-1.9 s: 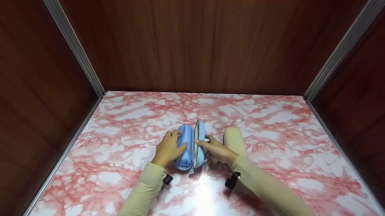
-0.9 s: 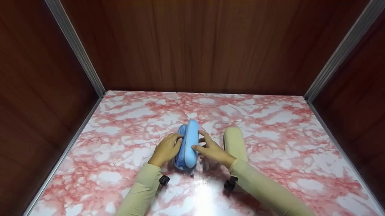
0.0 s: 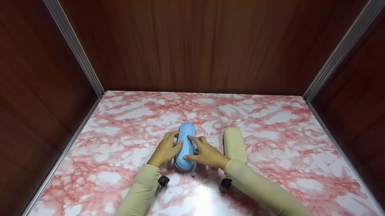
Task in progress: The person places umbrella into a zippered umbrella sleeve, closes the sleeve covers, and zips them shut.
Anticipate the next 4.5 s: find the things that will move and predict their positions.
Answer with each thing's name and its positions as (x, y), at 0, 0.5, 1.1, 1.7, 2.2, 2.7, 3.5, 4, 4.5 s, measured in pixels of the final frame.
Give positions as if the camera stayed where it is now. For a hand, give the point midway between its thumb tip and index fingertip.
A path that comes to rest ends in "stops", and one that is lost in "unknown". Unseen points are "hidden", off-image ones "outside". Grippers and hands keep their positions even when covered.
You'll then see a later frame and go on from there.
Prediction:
right hand: (189, 143) (187, 144) (187, 145) (192, 142) (199, 132) (199, 129) (200, 130) (200, 126) (198, 124)

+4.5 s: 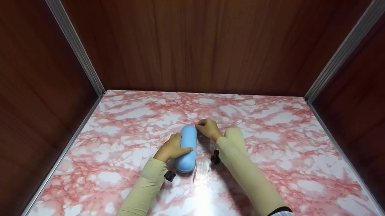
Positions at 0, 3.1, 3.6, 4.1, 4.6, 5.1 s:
right hand: (199, 124) (191, 118) (190, 121) (193, 127) (197, 133) (196, 135)

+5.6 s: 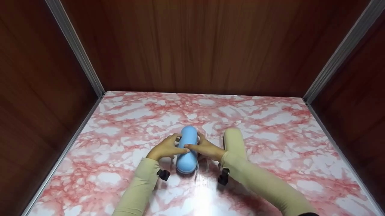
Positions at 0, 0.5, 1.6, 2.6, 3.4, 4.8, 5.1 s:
left hand: (189, 141) (185, 137) (192, 123) (189, 123) (186, 124) (183, 129) (183, 130)

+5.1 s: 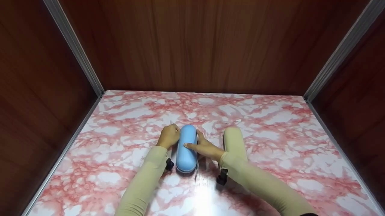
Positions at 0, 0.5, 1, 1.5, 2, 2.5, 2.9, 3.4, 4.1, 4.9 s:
left hand: (182, 129) (182, 129) (182, 129) (182, 130) (182, 133) (181, 135) (181, 136) (180, 138) (180, 141) (180, 144)

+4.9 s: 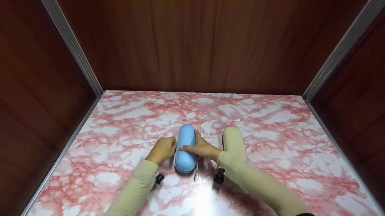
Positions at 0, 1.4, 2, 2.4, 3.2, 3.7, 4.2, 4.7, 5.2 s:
left hand: (179, 144) (177, 146) (178, 143) (178, 145) (178, 149) (178, 153) (178, 158) stops

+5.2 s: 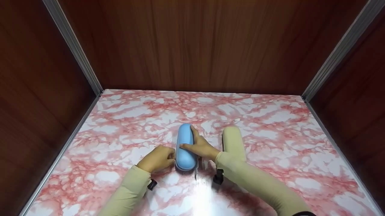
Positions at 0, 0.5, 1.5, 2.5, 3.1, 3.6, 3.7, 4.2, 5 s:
left hand: (177, 158) (178, 160) (179, 167) (179, 167) (178, 164) (180, 166) (181, 167) (184, 169) (184, 163)

